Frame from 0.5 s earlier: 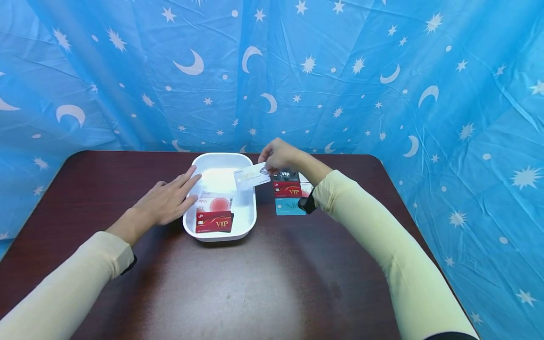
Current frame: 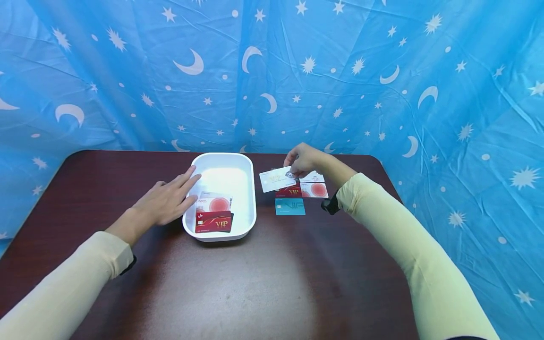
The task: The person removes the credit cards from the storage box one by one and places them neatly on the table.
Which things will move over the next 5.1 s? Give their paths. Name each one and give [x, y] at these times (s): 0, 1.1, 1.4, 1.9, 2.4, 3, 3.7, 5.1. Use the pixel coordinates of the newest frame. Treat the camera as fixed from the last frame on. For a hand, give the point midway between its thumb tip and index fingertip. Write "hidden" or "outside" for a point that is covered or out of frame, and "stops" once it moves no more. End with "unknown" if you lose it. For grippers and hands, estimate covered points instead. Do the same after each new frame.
white card with gray emblem: [277, 179] [316, 202] stops
right hand: [281, 171] [320, 195] [324, 197] [324, 198] [324, 200] [324, 199] [324, 197] [255, 167]

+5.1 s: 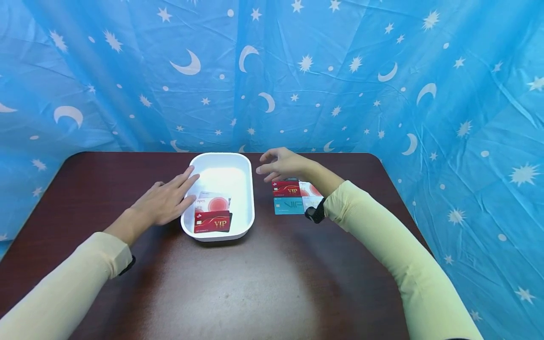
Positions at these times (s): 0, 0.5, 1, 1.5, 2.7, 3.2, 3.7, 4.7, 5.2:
red VIP card: [212, 222] [212, 222] [212, 222] [212, 222] [210, 221] [209, 221] [209, 218] [211, 219] [223, 214]
right hand: [253, 167] [233, 178] [221, 188] [215, 199] [210, 203] [209, 203] [209, 203] [211, 205] [224, 200]

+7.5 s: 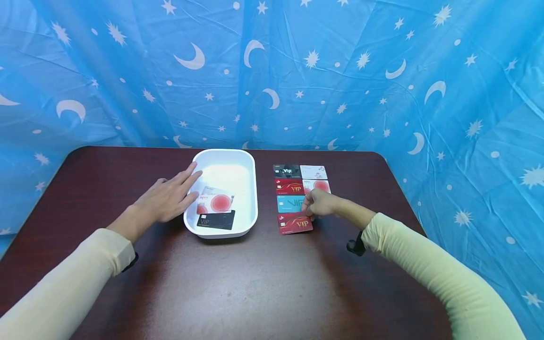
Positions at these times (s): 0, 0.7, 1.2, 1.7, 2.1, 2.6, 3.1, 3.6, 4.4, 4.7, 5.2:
right hand: [296, 213] [298, 214] [298, 213] [284, 190] [254, 175] [228, 180] [219, 184] stops

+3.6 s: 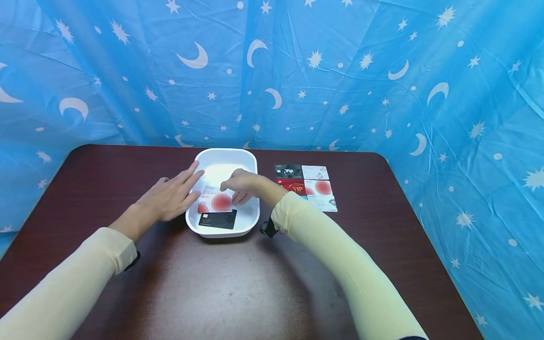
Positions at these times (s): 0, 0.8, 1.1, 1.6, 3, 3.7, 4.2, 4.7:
white card with red circles: [215, 203] [214, 203] [214, 203] [214, 201] [219, 194] [238, 197] [260, 195] [291, 193]
right hand: [218, 187] [220, 182] [219, 182] [219, 185] [223, 186] [242, 185] [264, 183] [296, 183]

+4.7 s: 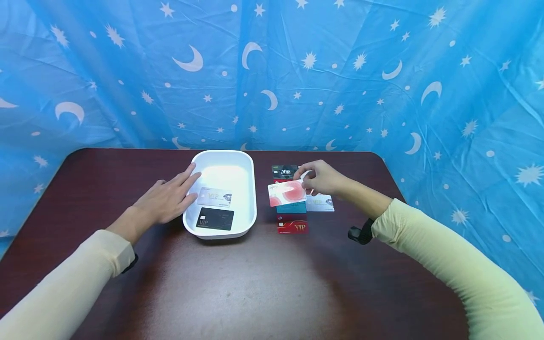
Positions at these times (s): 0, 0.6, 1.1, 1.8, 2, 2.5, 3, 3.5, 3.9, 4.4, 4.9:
white card with red circles: [287, 193] [316, 207] [326, 216] [325, 220] stops
right hand: [292, 183] [321, 199] [331, 207] [326, 213] [325, 216] [325, 216] [325, 215] [322, 203] [302, 187] [271, 171] [243, 169]

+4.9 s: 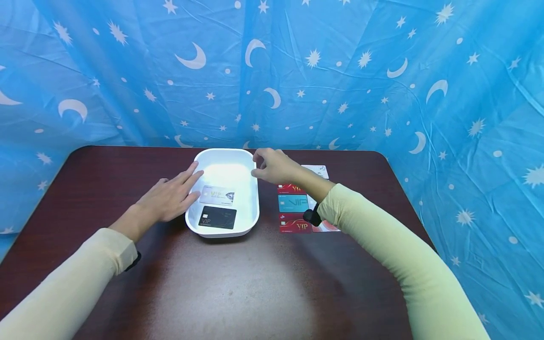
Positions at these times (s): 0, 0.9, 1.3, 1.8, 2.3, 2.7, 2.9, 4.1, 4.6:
right hand: [246, 168] [225, 176] [222, 178] [220, 180] [220, 178] [219, 177] [219, 175] [221, 182] [218, 181]

